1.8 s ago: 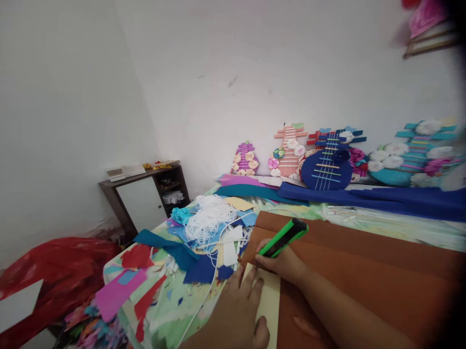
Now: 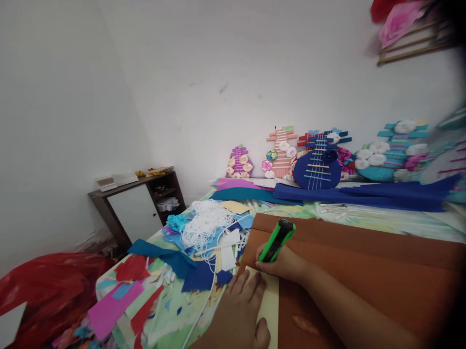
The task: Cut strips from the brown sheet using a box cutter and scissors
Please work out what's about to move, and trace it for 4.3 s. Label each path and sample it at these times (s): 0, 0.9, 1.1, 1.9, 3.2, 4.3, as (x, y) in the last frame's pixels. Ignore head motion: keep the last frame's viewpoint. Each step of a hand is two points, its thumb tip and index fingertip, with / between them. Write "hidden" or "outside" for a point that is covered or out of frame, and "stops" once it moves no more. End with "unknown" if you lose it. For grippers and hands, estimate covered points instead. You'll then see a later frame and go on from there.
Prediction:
green and black box cutter: (276, 241) (278, 240) (275, 243) (278, 237) (283, 233) (282, 232)
right hand: (258, 266)/(262, 266) (262, 269)/(268, 266) (262, 270)/(268, 268) (264, 266)/(268, 264) (265, 262)/(269, 262) (269, 264)/(271, 260)

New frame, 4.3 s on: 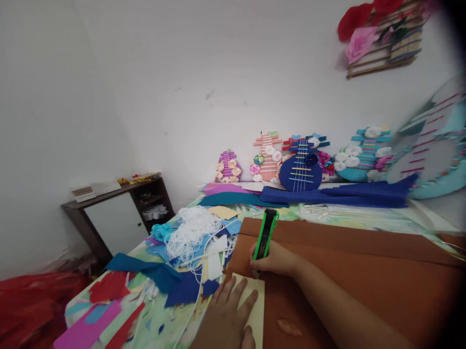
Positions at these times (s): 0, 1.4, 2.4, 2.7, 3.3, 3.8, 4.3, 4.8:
green and black box cutter: (265, 236) (284, 256) (287, 252) (289, 252) (290, 253) (292, 251) (292, 250) (289, 253)
left hand: (238, 334)/(256, 295) outside/(263, 295) outside/(264, 296) outside/(264, 298) stops
right hand: (254, 268)/(255, 265) (257, 277)/(262, 277) (262, 275)/(266, 276) (263, 273)/(266, 272) (264, 275)/(265, 272) (265, 272)/(266, 270) (264, 272)/(265, 273) (263, 275)/(266, 273)

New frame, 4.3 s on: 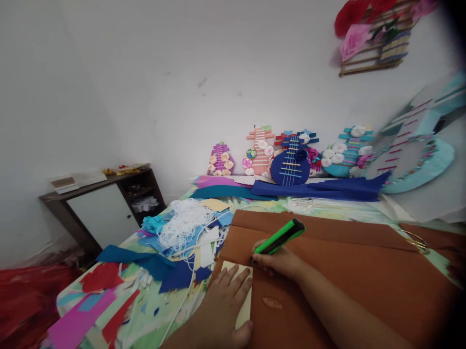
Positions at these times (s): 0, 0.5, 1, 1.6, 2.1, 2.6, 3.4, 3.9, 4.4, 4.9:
green and black box cutter: (278, 238) (275, 241) (274, 242) (279, 229) (286, 241) (278, 247) (282, 240) (280, 239) (274, 241) (276, 240)
right hand: (253, 258)/(253, 259) (251, 261)/(254, 259) (250, 260)/(252, 259) (255, 247)/(258, 243) (254, 252)/(265, 255) (250, 262)/(264, 259) (253, 258)/(264, 259) (252, 260)/(265, 259) (249, 265)/(262, 262) (251, 261)/(263, 261)

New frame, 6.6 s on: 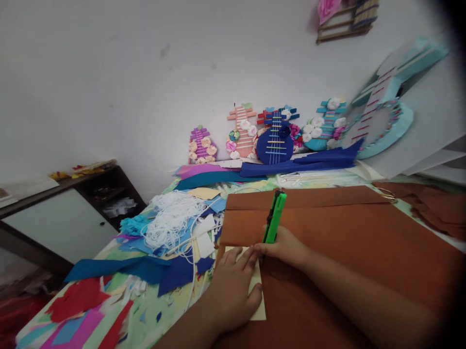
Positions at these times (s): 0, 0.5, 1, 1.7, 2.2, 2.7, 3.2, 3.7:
green and black box cutter: (275, 218) (273, 225) (294, 235) (293, 254) (294, 249) (292, 248) (296, 246) (293, 244)
left hand: (260, 285)/(259, 254) (258, 285)/(260, 255) (258, 284)/(259, 253) (251, 285)/(258, 261) (251, 289)/(259, 266) stops
right hand: (254, 248)/(264, 246) (253, 256)/(265, 253) (259, 248)/(264, 249) (256, 263)/(270, 263) (255, 260)/(268, 258) (255, 261)/(270, 257) (258, 260)/(273, 259) (259, 261)/(273, 262)

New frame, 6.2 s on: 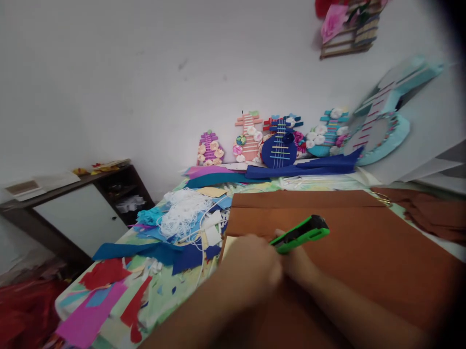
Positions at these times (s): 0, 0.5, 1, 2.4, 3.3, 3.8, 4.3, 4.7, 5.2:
green and black box cutter: hidden (294, 236) (292, 232) (285, 233) (288, 237) (292, 226) (284, 234) stops
pale yellow paper template: (234, 257) (241, 269) stops
left hand: (271, 258)/(268, 250) (255, 249)/(258, 238) (255, 249)/(258, 239) (258, 253)/(257, 238) stops

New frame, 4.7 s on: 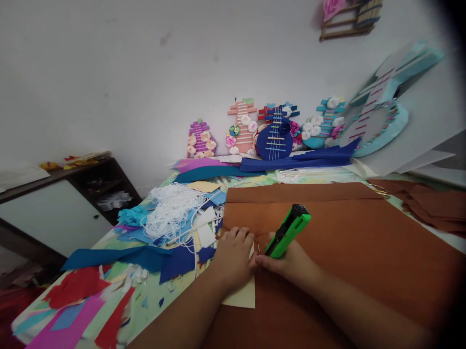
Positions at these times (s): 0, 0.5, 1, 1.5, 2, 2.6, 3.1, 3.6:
left hand: (257, 254)/(255, 238) (257, 253)/(255, 237) (257, 252)/(255, 237) (255, 252)/(255, 237) (259, 256)/(255, 235) (257, 280)/(255, 239) stops

